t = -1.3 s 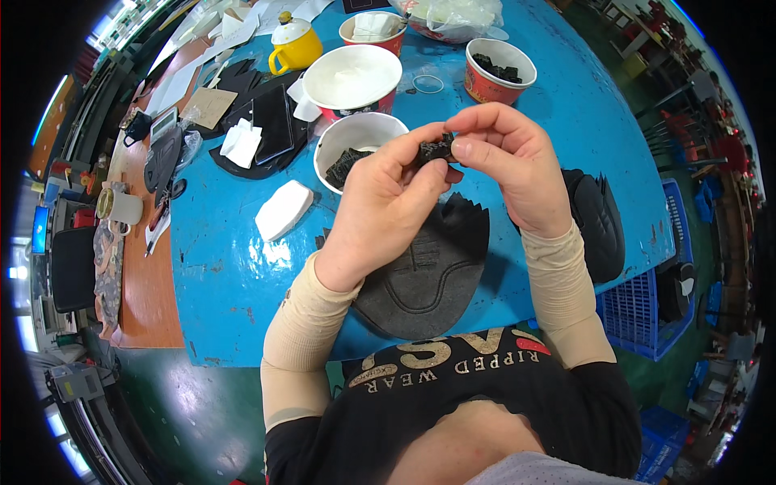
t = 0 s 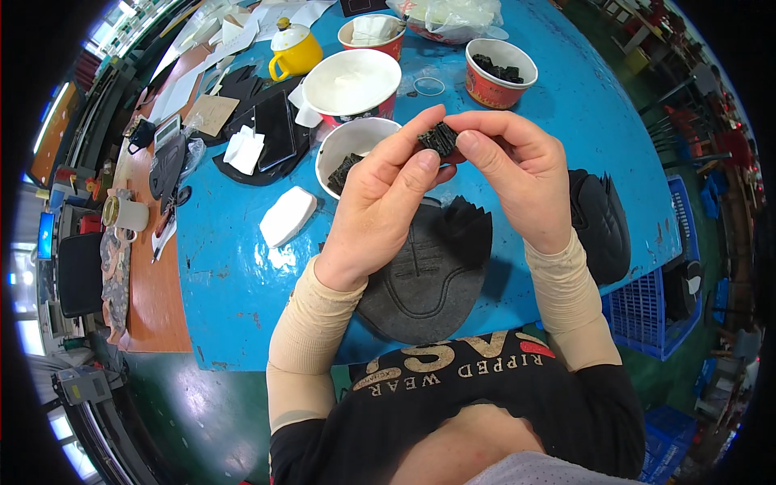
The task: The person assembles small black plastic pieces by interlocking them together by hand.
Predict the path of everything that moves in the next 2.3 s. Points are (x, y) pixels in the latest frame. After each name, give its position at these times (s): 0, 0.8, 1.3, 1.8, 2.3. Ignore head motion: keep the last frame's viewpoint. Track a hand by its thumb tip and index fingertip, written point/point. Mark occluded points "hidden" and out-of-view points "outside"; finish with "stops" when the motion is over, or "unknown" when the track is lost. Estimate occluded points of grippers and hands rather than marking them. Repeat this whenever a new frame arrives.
small black plastic piece stack: (438, 138) (429, 149) (414, 118) hidden hidden
left hand: (430, 153)/(438, 112) (437, 178)/(413, 111) (409, 137)/(412, 98) (302, 103)/(319, 64) (257, 92)/(262, 71)
right hand: (465, 140)/(452, 122) (446, 147)/(435, 120) (510, 47)/(513, 47) (479, 32)/(472, 16) (507, 86)/(504, 70)

